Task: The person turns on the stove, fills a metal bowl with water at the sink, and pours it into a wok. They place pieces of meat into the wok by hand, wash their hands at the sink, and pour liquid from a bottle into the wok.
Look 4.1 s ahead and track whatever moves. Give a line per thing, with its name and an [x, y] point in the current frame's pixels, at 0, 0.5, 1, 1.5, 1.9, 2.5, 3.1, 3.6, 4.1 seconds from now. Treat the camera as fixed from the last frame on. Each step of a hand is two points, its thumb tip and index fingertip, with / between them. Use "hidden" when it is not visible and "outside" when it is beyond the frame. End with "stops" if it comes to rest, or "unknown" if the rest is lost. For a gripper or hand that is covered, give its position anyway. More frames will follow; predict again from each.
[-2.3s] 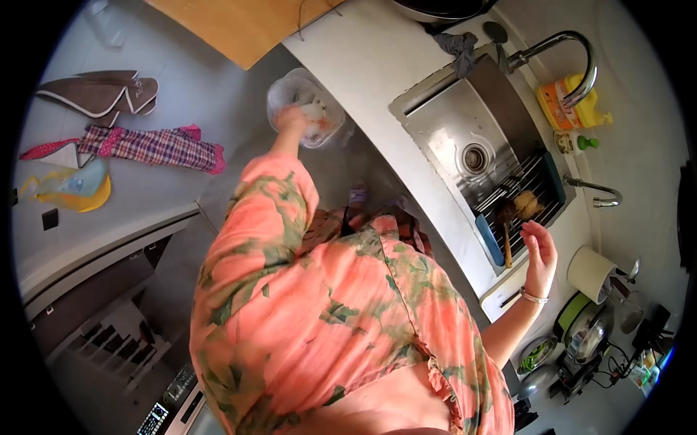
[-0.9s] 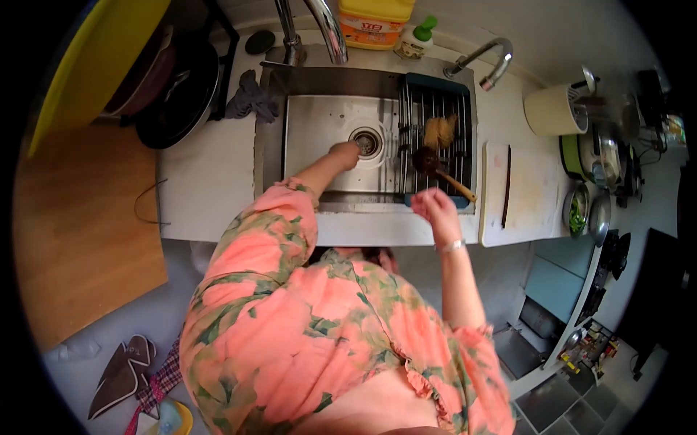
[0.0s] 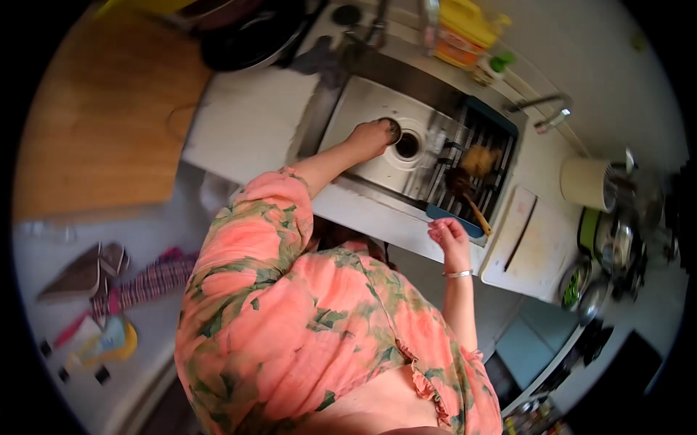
metal sink strainer basket: [389, 130] [233, 200] [234, 201] [243, 211] [240, 209] [273, 146] [401, 141] [406, 145] [406, 145]
left hand: [382, 142]/[383, 139] [229, 202]/[230, 202] [233, 216]/[237, 216] [234, 222]/[236, 222] [234, 221]/[235, 221] [260, 168]/[259, 165] [396, 143]/[395, 144] [398, 154]/[397, 152] [371, 82]/[373, 73]
right hand: [440, 221]/[436, 221] [384, 195]/[382, 197] unknown

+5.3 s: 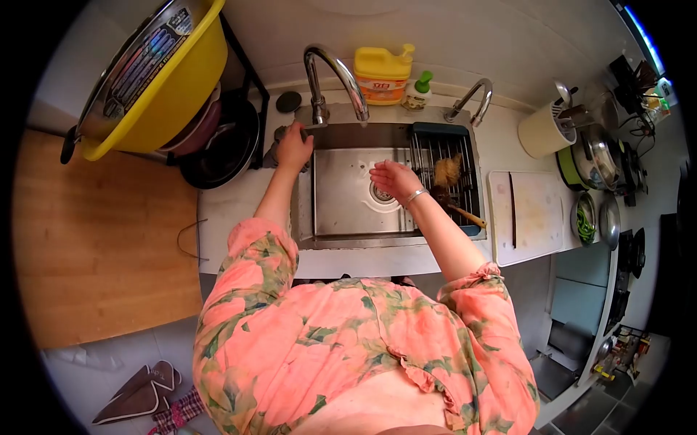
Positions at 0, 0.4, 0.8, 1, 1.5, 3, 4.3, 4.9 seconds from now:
left hand: [310, 133]/[301, 123] [370, 125]/[378, 124] [356, 130]/[364, 129] [361, 141]/[370, 140] [370, 161]/[372, 151] [367, 142]/[374, 147] [394, 60]/[391, 55] [392, 73]/[392, 66]
right hand: [386, 158]/[376, 164] [377, 128]/[364, 130] [358, 130]/[349, 133] [364, 131]/[359, 138] [359, 147]/[354, 152] [404, 162]/[406, 162] [421, 59]/[409, 44] [413, 59]/[409, 42]

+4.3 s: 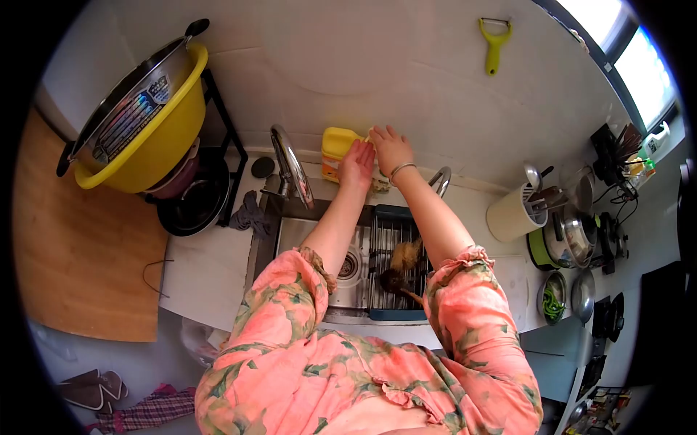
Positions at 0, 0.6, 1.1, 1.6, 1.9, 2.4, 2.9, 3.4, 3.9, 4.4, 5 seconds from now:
left hand: [357, 143]/[358, 137] [352, 158]/[356, 149] [312, 230]/[345, 224] [323, 244]/[343, 236] [325, 248]/[338, 237] [342, 257]/[345, 255] [327, 238]/[333, 235] [335, 242]/[344, 245] [327, 243]/[332, 232] [305, 233]/[320, 225] [308, 230]/[319, 229]
right hand: [383, 145]/[374, 128] [373, 145]/[372, 126] [311, 242]/[327, 218] [305, 255]/[310, 239] [331, 241]/[326, 240] [347, 236]/[330, 241] [326, 233]/[321, 229] [327, 249]/[329, 243] [327, 232]/[322, 237] [310, 232]/[302, 230] [306, 245]/[307, 226]

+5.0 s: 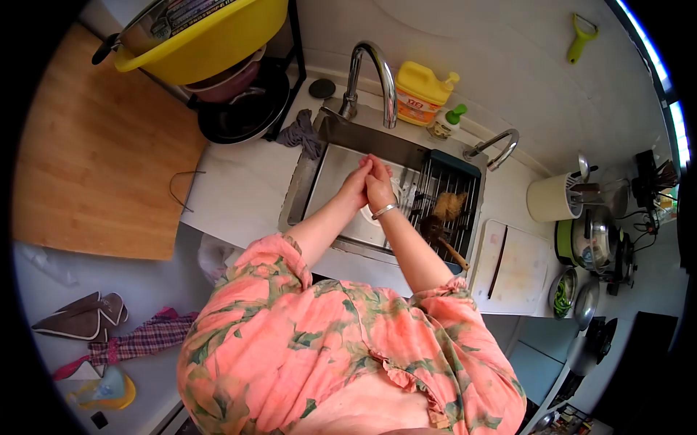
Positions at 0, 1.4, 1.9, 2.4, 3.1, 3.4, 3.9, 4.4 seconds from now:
left hand: [368, 156]/[379, 158] [354, 162]/[356, 176] [388, 146]/[390, 143] [380, 143]/[385, 148] [377, 146]/[382, 151] [365, 138]/[367, 150] [376, 149]/[384, 151] [378, 155]/[382, 145]
right hand: [364, 171]/[368, 152] [330, 116]/[326, 110] [401, 141]/[392, 140] [388, 138]/[377, 141] [380, 156]/[378, 151] [373, 168]/[369, 160] [377, 160]/[379, 147] [385, 137]/[379, 145]

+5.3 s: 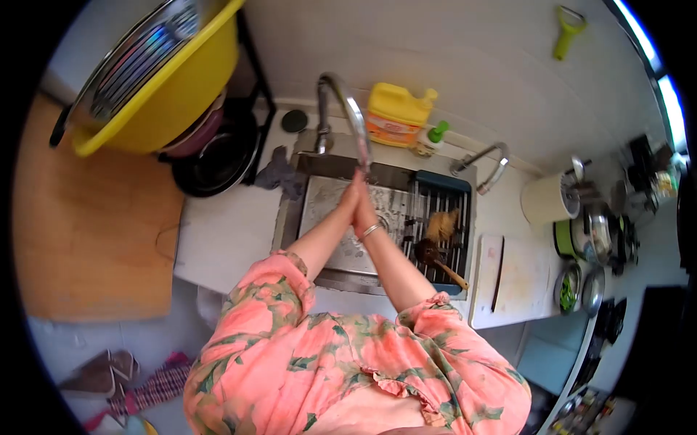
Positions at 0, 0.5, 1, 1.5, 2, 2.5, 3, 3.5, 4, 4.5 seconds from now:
left hand: [357, 178]/[361, 171] [352, 176]/[367, 172] [388, 187]/[392, 167] [370, 174]/[372, 166] [360, 176]/[370, 175] [344, 183]/[357, 177] [351, 171]/[366, 176] [342, 175]/[352, 178] [348, 174]/[359, 172] [354, 181]/[360, 170]
right hand: [364, 176]/[349, 179] [372, 183]/[374, 181] [378, 174]/[364, 175] [380, 168]/[361, 160] [359, 172]/[349, 167] [348, 179]/[358, 171] [346, 182]/[343, 170] [329, 191]/[328, 178] [345, 189]/[344, 175] [359, 172]/[343, 170]

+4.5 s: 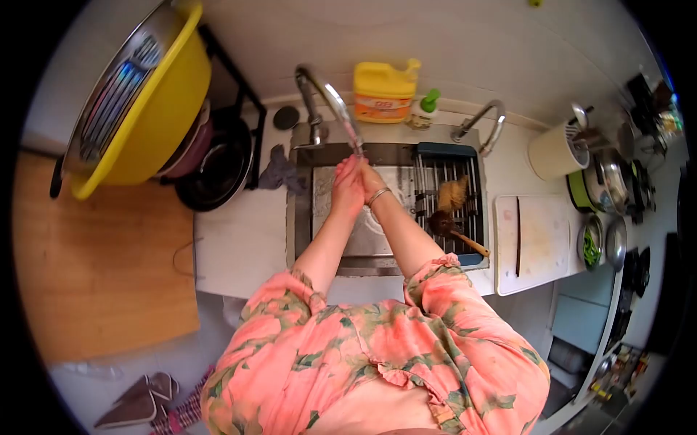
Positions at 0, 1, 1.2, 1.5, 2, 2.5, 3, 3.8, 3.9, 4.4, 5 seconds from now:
left hand: [352, 164]/[357, 152] [354, 163]/[364, 161] [351, 157]/[360, 157] [351, 152]/[355, 162] [341, 163]/[366, 153] [360, 154]/[358, 158] [353, 149]/[356, 150] [314, 155]/[316, 159] [295, 136]/[297, 140] [339, 182]/[347, 182] [337, 209]/[341, 221]
right hand: [357, 155]/[342, 155] [351, 163]/[351, 155] [352, 166]/[348, 159] [353, 178]/[350, 169] [357, 144]/[347, 151] [354, 182]/[351, 171] [379, 157]/[361, 154] [365, 167]/[359, 174] [367, 186]/[368, 187] [363, 198]/[357, 191] [343, 248]/[339, 226]

